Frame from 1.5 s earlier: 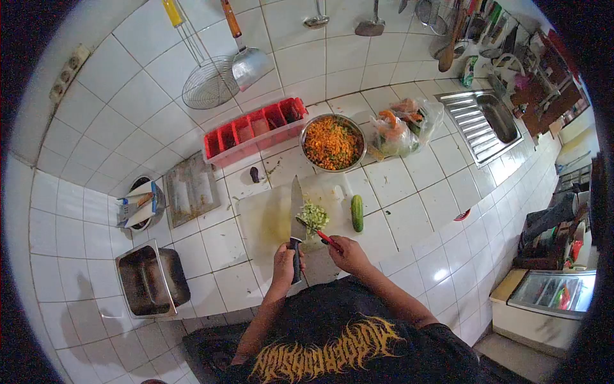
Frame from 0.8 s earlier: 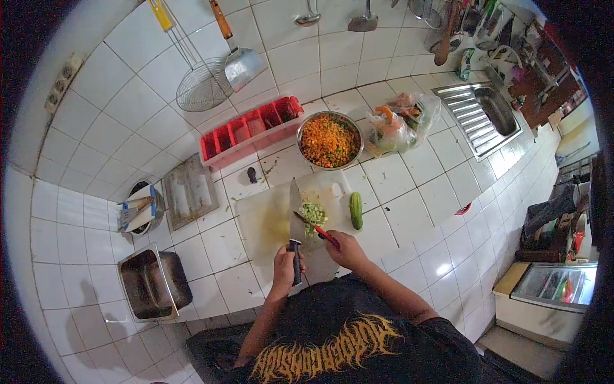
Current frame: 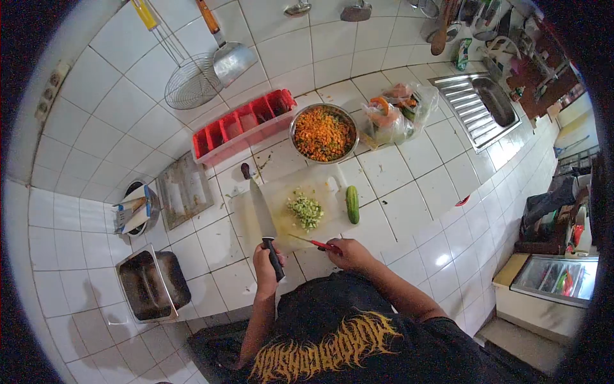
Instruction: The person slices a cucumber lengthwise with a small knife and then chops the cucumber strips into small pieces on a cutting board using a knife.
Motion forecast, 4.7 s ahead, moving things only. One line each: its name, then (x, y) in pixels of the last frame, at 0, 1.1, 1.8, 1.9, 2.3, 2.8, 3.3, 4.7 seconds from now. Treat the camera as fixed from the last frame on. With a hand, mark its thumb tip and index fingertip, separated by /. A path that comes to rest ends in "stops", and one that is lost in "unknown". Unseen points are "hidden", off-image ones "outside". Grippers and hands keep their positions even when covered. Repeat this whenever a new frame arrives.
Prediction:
large black-handled chef's knife: (265, 226) (257, 222) (251, 221) (252, 223) (234, 232) (239, 226) (292, 201) (267, 232)
small red-handled knife: (316, 243) (374, 192) stops
cucumber: (352, 204) (352, 204) (353, 203) (355, 201) (288, 211) (268, 229) (248, 216) (254, 239)
left hand: (267, 249)/(273, 244) (263, 234)/(270, 240) (258, 234)/(268, 244) (257, 234)/(269, 244) (246, 247)/(259, 247) (251, 240)/(260, 231) (271, 229)/(270, 216) (246, 243)/(239, 230)
right hand: (331, 253)/(330, 246) (383, 206)/(386, 199) (347, 208)/(358, 191) (350, 206)/(357, 190) (288, 213)/(284, 197) (278, 244)/(274, 231) (311, 234)/(314, 233) (289, 251)/(296, 248)

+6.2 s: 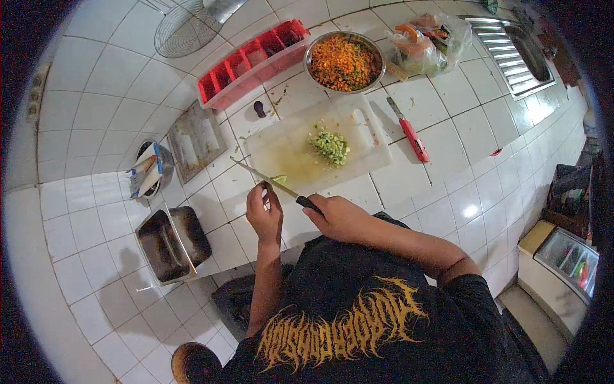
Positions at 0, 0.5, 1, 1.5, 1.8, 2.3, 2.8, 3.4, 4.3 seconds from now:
large black-handled chef's knife: (281, 187) (274, 189) (336, 150) (383, 143) stops
small red-handled knife: (408, 129) (408, 129) (408, 129) (406, 125) (397, 121) (289, 186) stops
right hand: (307, 212)/(315, 207) (301, 212)/(309, 208) (360, 182)/(365, 172) (406, 136)/(415, 128) (400, 140)/(400, 131) (301, 202)/(299, 193) stops

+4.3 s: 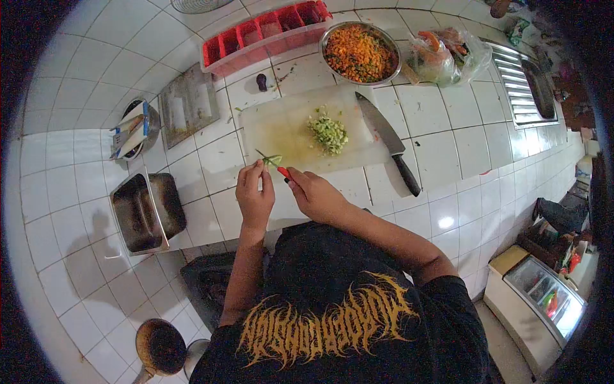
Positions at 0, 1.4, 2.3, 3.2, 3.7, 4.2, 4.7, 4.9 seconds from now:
small red-handled knife: (281, 169) (296, 167) (277, 168) (277, 168) (277, 168) (279, 167) stops
right hand: (292, 185)/(291, 171) (307, 180)/(304, 164) (290, 185)/(286, 167) (289, 184)/(285, 168) (289, 183)/(285, 167) (290, 181)/(287, 166) (294, 180)/(290, 167) (294, 180)/(292, 167)

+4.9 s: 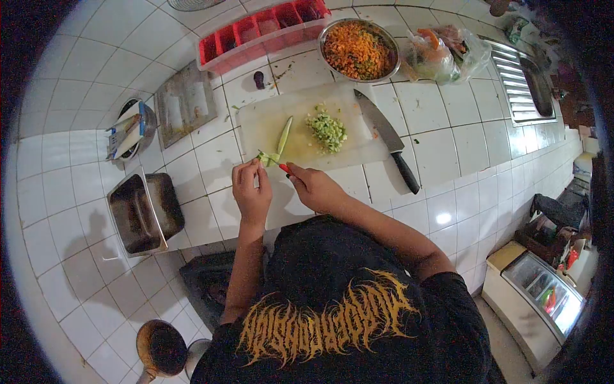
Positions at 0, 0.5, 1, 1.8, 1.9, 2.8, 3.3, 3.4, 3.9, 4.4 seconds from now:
small red-handled knife: (283, 166) (291, 166) (294, 166) (291, 167) (291, 167) (294, 169) (300, 166) (298, 164) (281, 167) (279, 168)
cucumber: (268, 159) (267, 160) (264, 160) (264, 159) (260, 158) (258, 155) (244, 146) (259, 152) (267, 155) (268, 155)
cucumber strip: hidden (269, 149) (270, 147) (277, 144) (276, 138) stops
left hand: (262, 165)/(258, 161) (262, 165)/(259, 162) (253, 163)/(247, 158) (252, 156)/(247, 150) (245, 156)/(240, 151) (242, 149)/(235, 146) (231, 146)/(224, 140) (250, 151)/(244, 144) (259, 161)/(255, 158) (260, 160)/(256, 160)
right hand: (293, 179)/(290, 165) (301, 178)/(299, 163) (303, 179)/(301, 162) (305, 184)/(300, 162) (301, 184)/(301, 163) (313, 192)/(298, 164) (313, 190)/(303, 163) (310, 185)/(305, 159) (292, 184)/(287, 162) (293, 186)/(288, 164)

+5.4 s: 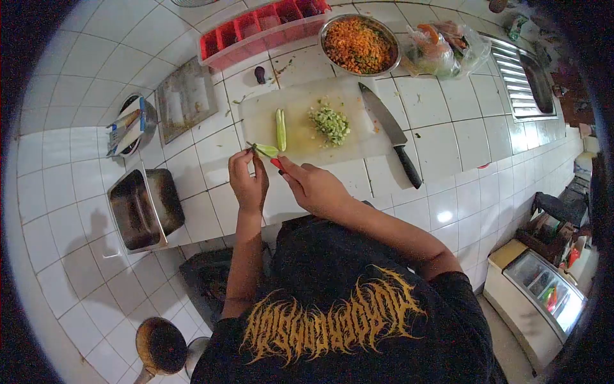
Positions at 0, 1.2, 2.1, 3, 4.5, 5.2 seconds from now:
small red-handled knife: (274, 161) (284, 159) (288, 158) (279, 157) (295, 162) (323, 172)
left hand: (257, 156)/(251, 155) (249, 150)/(244, 147) (255, 150)/(252, 147) (274, 166)/(260, 154) stops
right hand: (288, 180)/(282, 156) (291, 173)/(288, 158) (293, 172)/(295, 160) (286, 166)/(282, 156) (303, 171)/(304, 163) (332, 183)/(331, 171)

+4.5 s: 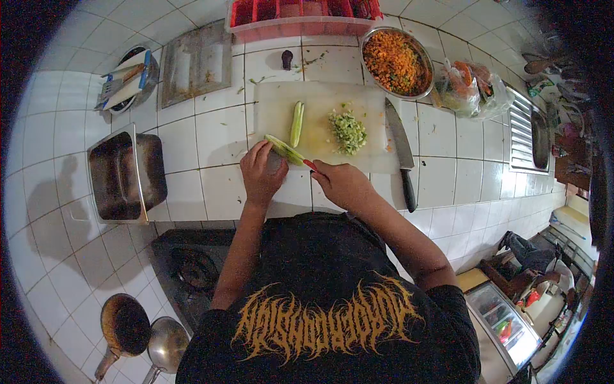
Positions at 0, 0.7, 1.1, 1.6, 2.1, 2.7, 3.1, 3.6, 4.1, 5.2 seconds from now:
small red-handled knife: (308, 163) (333, 180) (328, 161) (297, 135) (293, 140) (285, 133) (294, 144) (305, 102) (307, 107) (291, 111)
cucumber: (284, 150) (285, 149) (284, 150) (282, 153) (280, 152) (257, 146) (235, 147) (264, 125) (282, 117) (252, 132)
left hand: (283, 161)/(271, 144) (283, 160)/(269, 144) (284, 161)/(267, 144) (296, 170)/(270, 142) (296, 175)/(273, 146) (256, 163)/(247, 153) (227, 162)/(224, 150) (279, 134)/(271, 128) (292, 135)/(284, 125) (266, 143)/(256, 140)
right hand: (315, 175)/(316, 166) (340, 194)/(340, 181) (327, 179)/(331, 167) (303, 159)/(308, 146) (303, 163)/(306, 147) (297, 154)/(301, 142) (302, 169)/(305, 154) (311, 124)/(316, 119) (305, 134)/(313, 129) (295, 137)/(305, 129)

